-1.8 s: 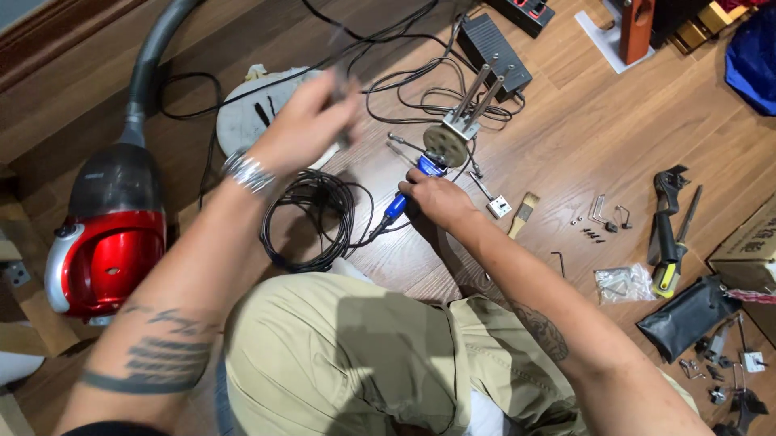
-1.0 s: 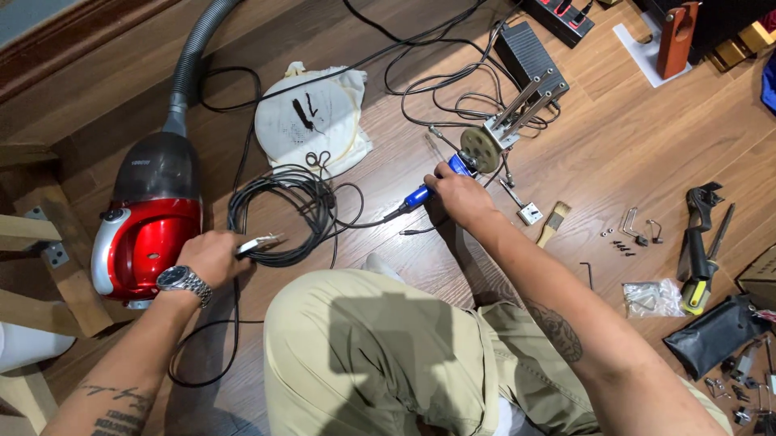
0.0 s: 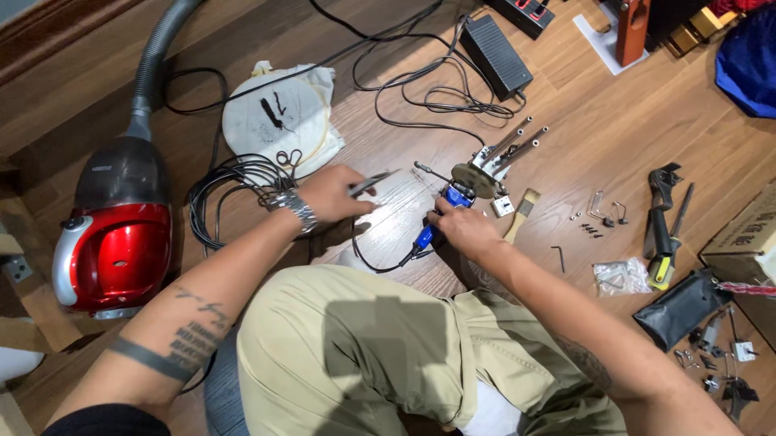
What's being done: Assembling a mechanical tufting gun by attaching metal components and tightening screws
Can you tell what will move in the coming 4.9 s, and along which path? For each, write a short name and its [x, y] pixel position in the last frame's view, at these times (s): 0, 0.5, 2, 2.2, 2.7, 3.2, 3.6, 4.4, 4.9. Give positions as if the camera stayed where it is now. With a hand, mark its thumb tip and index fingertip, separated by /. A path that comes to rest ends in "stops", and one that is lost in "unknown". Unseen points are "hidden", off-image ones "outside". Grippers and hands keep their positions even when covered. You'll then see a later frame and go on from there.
blue-handled tufting gun: [473, 182] [479, 210] [490, 220] [492, 217] [486, 214] [514, 218] [519, 224] stops
metal needle and scissor assembly: [370, 184] [454, 151] [515, 162] [519, 162] [520, 156] [530, 176] [545, 181] stops
left hand: [370, 209]/[365, 199] [461, 184]/[460, 175] [514, 179]/[523, 132] [519, 182]/[528, 134] [515, 178]/[527, 132] [527, 202]/[537, 157] [538, 208]/[545, 163] stops
right hand: [448, 221]/[434, 221] [443, 236]/[437, 233] [507, 245]/[517, 192] [503, 237]/[501, 193] [490, 235]/[497, 195] [524, 230]/[542, 158] [534, 214]/[542, 163] [528, 210]/[534, 168] [536, 209]/[534, 172]

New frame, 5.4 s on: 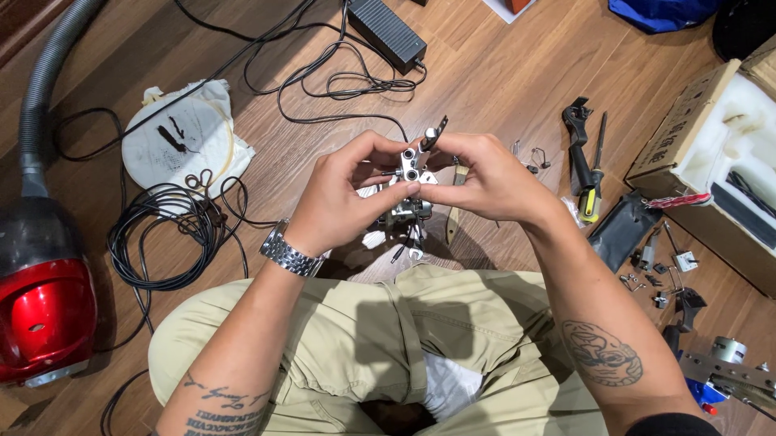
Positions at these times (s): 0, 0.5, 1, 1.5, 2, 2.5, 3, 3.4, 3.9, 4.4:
metal needle and scissor assembly: [416, 157] [418, 159] [420, 162] [418, 158] [420, 159] [421, 160] [418, 157] [420, 157] [427, 156] [446, 162]
silver open-end wrench: [416, 243] [416, 243] [416, 243] [416, 243] [416, 243] [439, 232] [453, 215] [453, 206] [450, 215] [447, 231]
left hand: [413, 190]/[406, 148] [415, 191]/[409, 150] [408, 194]/[404, 156] [409, 189]/[405, 151] [411, 193]/[402, 155] [410, 195]/[404, 153] [413, 194]/[413, 142] [416, 191]/[417, 142] [416, 199]/[415, 141] [406, 190]/[425, 164]
right hand: [416, 195]/[410, 160] [419, 196]/[409, 157] [419, 198]/[408, 154] [453, 192]/[437, 157] [438, 227]/[423, 221] [442, 227]/[450, 220] [461, 234]/[471, 227] [448, 231]/[448, 231] [412, 196]/[420, 131] [441, 198]/[433, 150]

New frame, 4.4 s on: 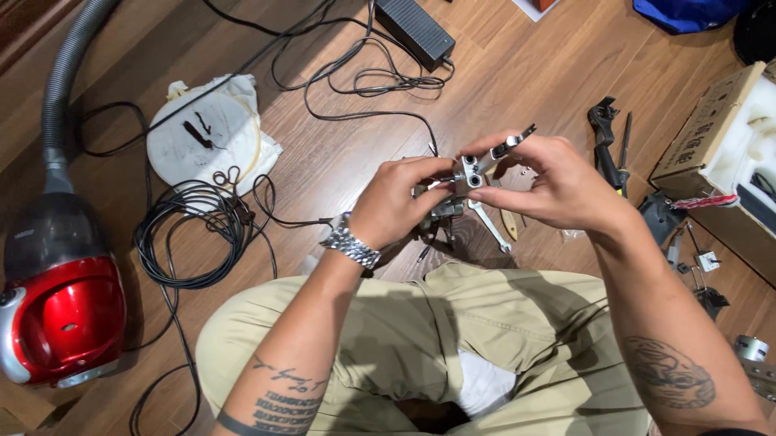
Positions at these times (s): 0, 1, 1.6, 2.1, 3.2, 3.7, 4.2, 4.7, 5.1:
blue-handled tufting gun: [443, 206] [444, 208] [441, 205] [441, 208] [432, 213] [432, 217] [424, 208] [421, 206] [423, 214]
metal needle and scissor assembly: [481, 163] [486, 165] [479, 162] [480, 163] [459, 179] [459, 183] [460, 185] [457, 183] [452, 178]
left hand: [437, 192]/[457, 165] [440, 184]/[458, 168] [450, 199]/[452, 187] [455, 205]/[452, 188] [425, 203]/[429, 185] [420, 202]/[428, 196] [388, 177]/[396, 162] [415, 144]/[406, 143] [415, 200]/[420, 178]
right hand: [477, 199]/[470, 152] [484, 200]/[481, 158] [475, 195]/[478, 158] [478, 194]/[479, 159] [456, 208]/[454, 168] [450, 213]/[448, 173] [450, 212]/[447, 172] [450, 214]/[444, 172] [445, 209]/[439, 166]

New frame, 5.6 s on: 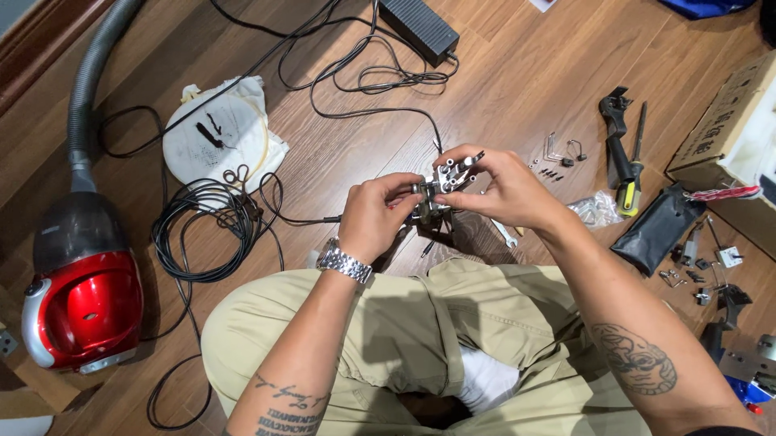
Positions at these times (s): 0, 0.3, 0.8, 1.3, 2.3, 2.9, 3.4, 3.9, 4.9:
left hand: [417, 201]/[419, 178] [416, 200]/[421, 178] [415, 200]/[421, 179] [415, 200]/[423, 182] [423, 189]/[422, 180] [419, 189]/[423, 182] [421, 190]/[423, 181] [418, 200]/[424, 173] [412, 196]/[403, 187]

